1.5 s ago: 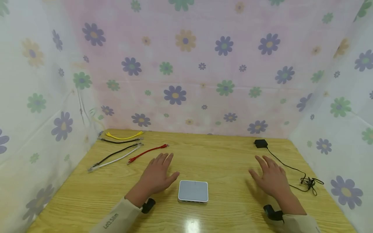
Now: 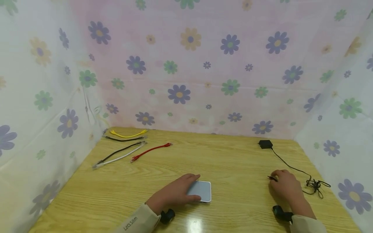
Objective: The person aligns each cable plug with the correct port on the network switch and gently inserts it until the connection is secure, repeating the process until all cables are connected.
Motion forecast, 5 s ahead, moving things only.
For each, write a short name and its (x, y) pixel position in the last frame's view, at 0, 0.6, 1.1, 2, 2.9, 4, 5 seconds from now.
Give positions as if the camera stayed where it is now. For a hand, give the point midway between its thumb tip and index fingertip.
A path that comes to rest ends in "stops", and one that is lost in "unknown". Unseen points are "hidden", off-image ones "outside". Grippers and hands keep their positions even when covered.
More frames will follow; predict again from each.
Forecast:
black power adapter with cord: (312, 183) (309, 184) (298, 186) (282, 188) (271, 187) (265, 186) (263, 186)
right hand: (267, 178) (263, 178) (250, 174) (233, 175) (221, 182) (214, 188) (212, 188)

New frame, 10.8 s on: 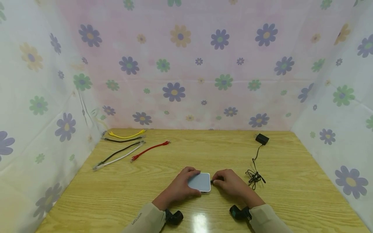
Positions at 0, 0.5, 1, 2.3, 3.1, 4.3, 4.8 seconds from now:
white network switch: (199, 182) (199, 182) (199, 182) (203, 181) (207, 175) (217, 169) (221, 165)
left hand: (198, 181) (198, 181) (198, 181) (200, 180) (200, 172) (211, 168) (215, 167)
right hand: (209, 182) (208, 181) (208, 181) (210, 184) (213, 190) (208, 173) (212, 168)

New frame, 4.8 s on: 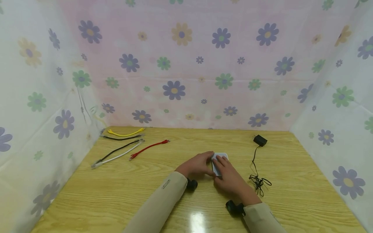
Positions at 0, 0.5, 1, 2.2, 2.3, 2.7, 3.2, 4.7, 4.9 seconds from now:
left hand: (214, 166) (213, 162) (207, 158) (181, 146) (179, 146) (172, 143) (167, 142) (167, 151) (168, 152)

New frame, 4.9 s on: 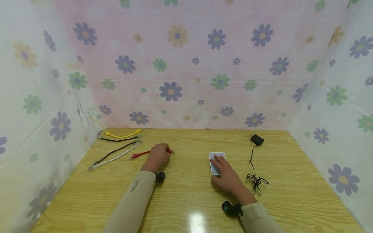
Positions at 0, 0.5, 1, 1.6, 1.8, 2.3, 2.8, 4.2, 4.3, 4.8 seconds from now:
red ethernet cable: (150, 152) (152, 154) (155, 159) (160, 164) (162, 164) (166, 168) (170, 166) (177, 172) stops
left hand: (166, 153) (169, 153) (174, 156) (179, 161) (181, 161) (185, 160) (189, 165) (198, 172) stops

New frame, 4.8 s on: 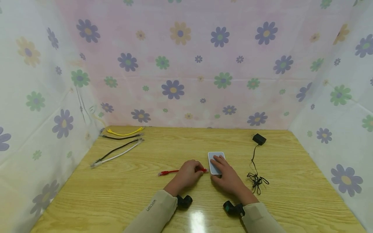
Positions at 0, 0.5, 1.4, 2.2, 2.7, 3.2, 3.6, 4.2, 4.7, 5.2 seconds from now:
left hand: (200, 171) (201, 172) (201, 172) (202, 172) (201, 172) (197, 166) (188, 160) (172, 153) (160, 148) (152, 145)

